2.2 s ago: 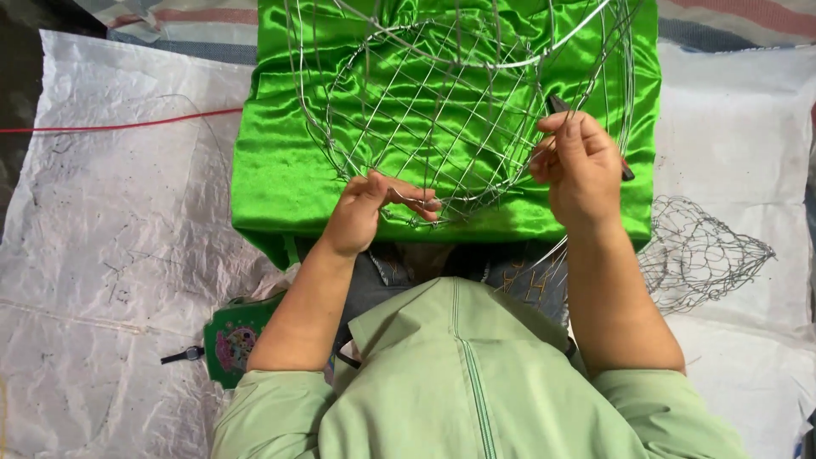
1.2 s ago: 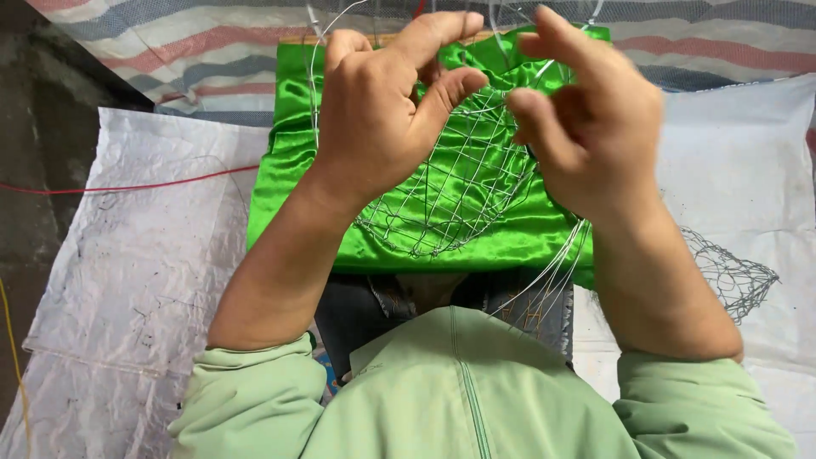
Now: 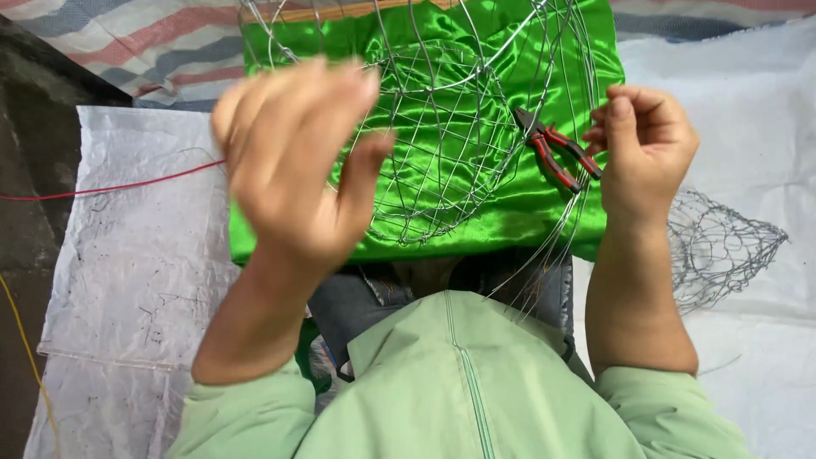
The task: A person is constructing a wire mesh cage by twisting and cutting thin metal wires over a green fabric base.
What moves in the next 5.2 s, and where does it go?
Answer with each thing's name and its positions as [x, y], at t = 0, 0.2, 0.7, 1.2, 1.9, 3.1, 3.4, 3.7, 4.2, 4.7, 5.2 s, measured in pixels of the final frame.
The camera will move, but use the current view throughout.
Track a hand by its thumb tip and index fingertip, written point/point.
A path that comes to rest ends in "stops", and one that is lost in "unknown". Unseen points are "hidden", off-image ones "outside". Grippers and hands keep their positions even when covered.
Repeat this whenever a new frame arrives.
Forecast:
round wire mesh cage: [421, 115] [421, 115] [421, 115] [421, 115] [380, 127] [390, 121] [381, 128] [382, 127] [382, 114] [381, 115] [401, 113]
left hand: [410, 153]/[392, 116] [410, 424]/[435, 436] [406, 378]/[422, 387] [416, 261]/[413, 231] [410, 213]/[410, 205] [418, 220]/[396, 219] [418, 223]/[397, 222] [414, 224]/[392, 225] [418, 213]/[390, 220] [412, 220]/[396, 211] [390, 179]/[278, 123]
right hand: [616, 99]/[615, 93] [604, 130]/[602, 125] [532, 158]/[533, 143] [481, 221]/[479, 204] [471, 198]/[469, 189] [466, 188]/[460, 182] [470, 184]/[463, 179] [471, 185]/[464, 180] [465, 190]/[460, 174] [468, 193]/[463, 174] [488, 188]/[482, 186]

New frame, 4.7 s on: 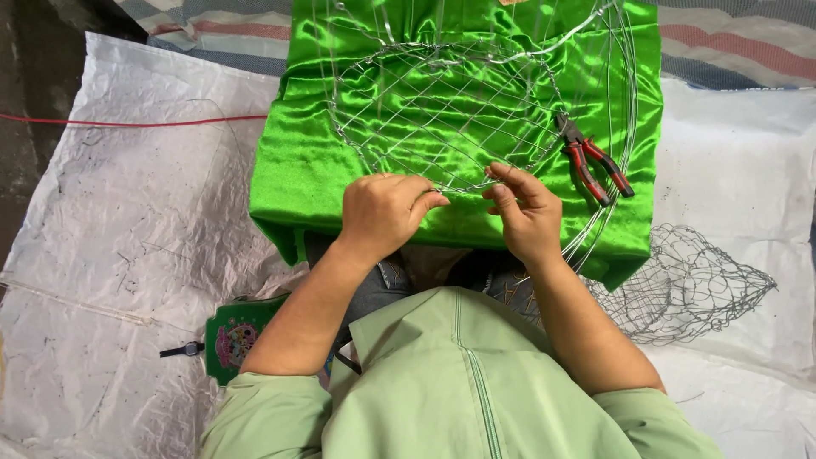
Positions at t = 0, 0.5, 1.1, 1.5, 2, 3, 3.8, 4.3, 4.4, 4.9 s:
round wire mesh cage: [444, 87] [456, 92] [461, 99] [464, 90] [460, 92] [469, 92] [461, 92] stops
left hand: [445, 199]/[429, 189] [433, 155]/[334, 80] [402, 143]/[339, 86] [396, 178]/[332, 101] [408, 190]/[345, 125] [402, 142]/[413, 133] [418, 200]/[392, 169] [493, 168]/[468, 154] [488, 164]/[464, 165] [485, 165]/[460, 168]
right hand: [498, 184]/[496, 165] [519, 183]/[511, 180] [614, 134]/[617, 114] [620, 130]/[591, 117] [608, 120]/[580, 122] [485, 186]/[520, 142] [521, 193]/[564, 164] [496, 172]/[517, 141] [493, 169]/[502, 144] [494, 168]/[484, 164]

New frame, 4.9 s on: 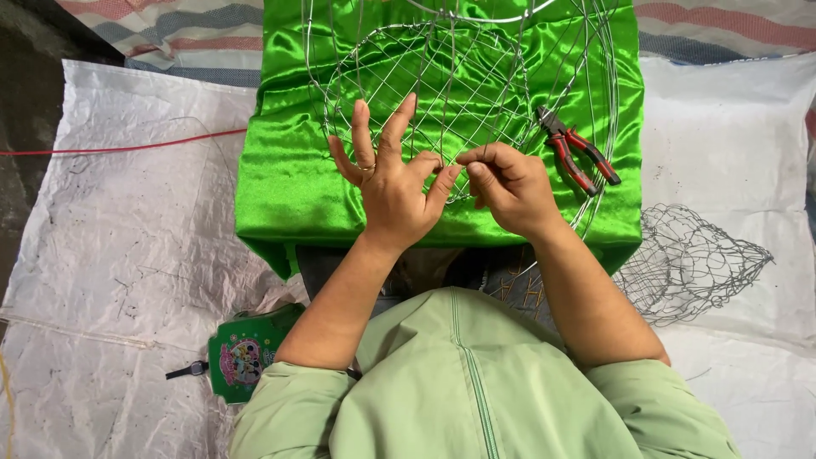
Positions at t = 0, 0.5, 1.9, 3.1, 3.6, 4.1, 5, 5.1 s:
left hand: [461, 160]/[438, 165] [448, 152]/[437, 163] outside/[414, 1] [480, 173]/[481, 163] [475, 166]/[459, 176] [460, 180]/[455, 195] [485, 109]/[444, 130] [474, 82]/[435, 104]
right hand: [472, 163]/[462, 159] [479, 151]/[465, 152] [444, 10]/[453, 14] [483, 179]/[474, 182] [474, 171]/[469, 174] [527, 152]/[515, 149] [500, 176]/[496, 153] [499, 176]/[496, 159]

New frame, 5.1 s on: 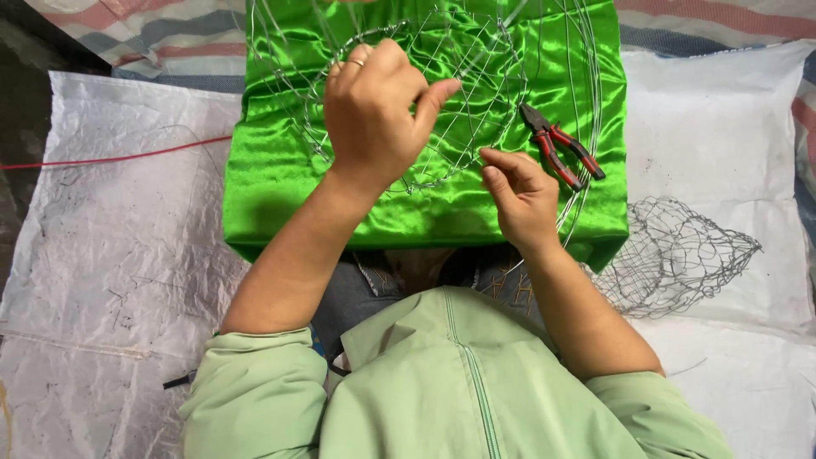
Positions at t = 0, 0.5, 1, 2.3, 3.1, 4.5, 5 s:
round wire mesh cage: [411, 79] [405, 83] [407, 90] [409, 97] [420, 89] [411, 105] [411, 105]
single thin metal wire: hidden hidden hidden hidden hidden [627, 316] [620, 236]
left hand: [453, 77]/[416, 100] [447, 96]/[400, 128] [448, 108]/[400, 130] [434, 104]/[408, 125] [469, 163]/[445, 160] [542, 309]/[556, 305] [482, 243]/[486, 240]
right hand: [486, 171]/[484, 155] [468, 170]/[452, 168] [456, 185]/[451, 188] [452, 182]/[448, 187] [597, 138]/[609, 147] unknown

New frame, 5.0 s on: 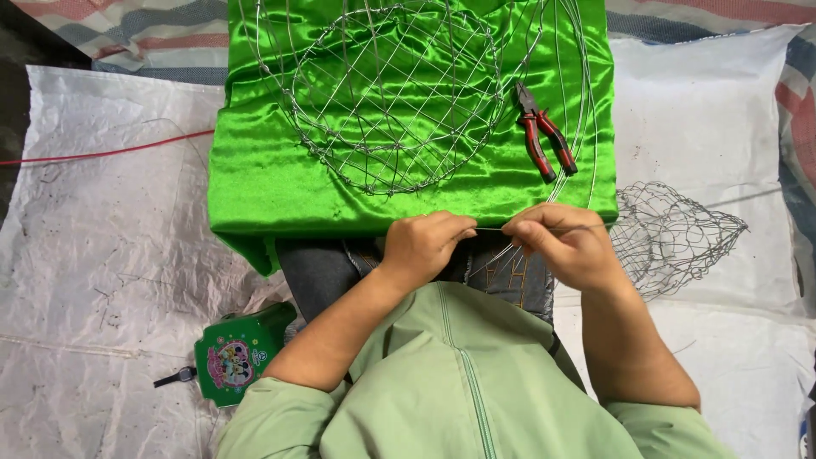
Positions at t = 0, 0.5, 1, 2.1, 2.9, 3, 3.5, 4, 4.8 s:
round wire mesh cage: [395, 83] [395, 83] [395, 83] [406, 81] [395, 59] [396, 57] [396, 60] [397, 63] [403, 66]
single thin metal wire: [612, 217] [624, 211] [618, 224] [457, 210] [491, 216] [490, 214] [502, 237] stops
left hand: [472, 228]/[477, 224] [467, 229]/[473, 238] [438, 232]/[438, 226] [431, 155]/[432, 167] [414, 148]/[427, 118] [414, 149]/[427, 113] [417, 148]/[414, 129] [416, 154]/[412, 140] [425, 153]/[419, 106]
right hand: [517, 226]/[512, 238] [485, 271]/[480, 254] [516, 243]/[499, 241] [469, 209]/[462, 207] [446, 163]/[440, 151] [443, 157]/[437, 145] [438, 154]/[433, 146] [435, 154]/[435, 150] [436, 160]/[437, 154]

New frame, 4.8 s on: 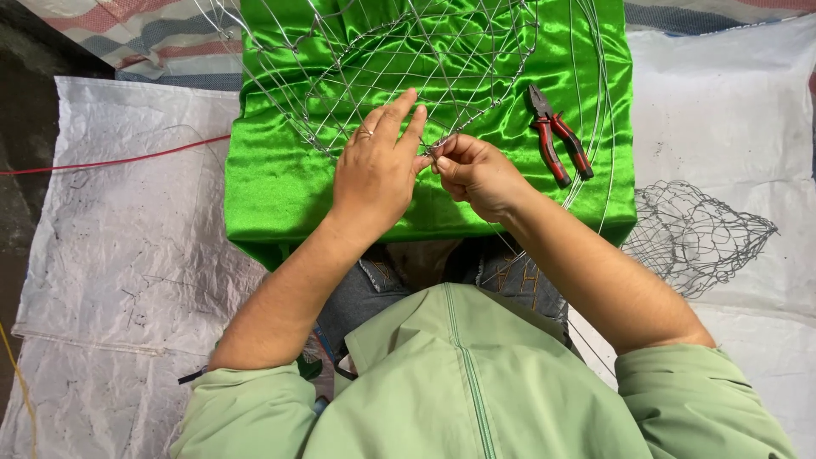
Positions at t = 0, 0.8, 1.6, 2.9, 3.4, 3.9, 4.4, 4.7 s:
round wire mesh cage: [402, 70] [413, 71] [441, 72] [441, 83] [435, 85] [437, 87] [432, 107] [426, 116]
single thin metal wire: [507, 242] [508, 232] [550, 254] [497, 248] [503, 251] [508, 265] [527, 291] [519, 291]
left hand: [426, 155]/[420, 109] [419, 147]/[451, 126] [468, 144]/[470, 148] [483, 165]/[481, 148] [475, 169]/[482, 163] [474, 180]/[488, 170] [457, 221]/[463, 215] [452, 204]/[461, 212]
right hand: [439, 162]/[440, 156] [448, 164]/[447, 163] [475, 148]/[479, 174] [493, 182]/[480, 185] [485, 187]/[480, 191] [485, 194]/[485, 204] [481, 212]/[478, 211] [476, 218]/[480, 218]

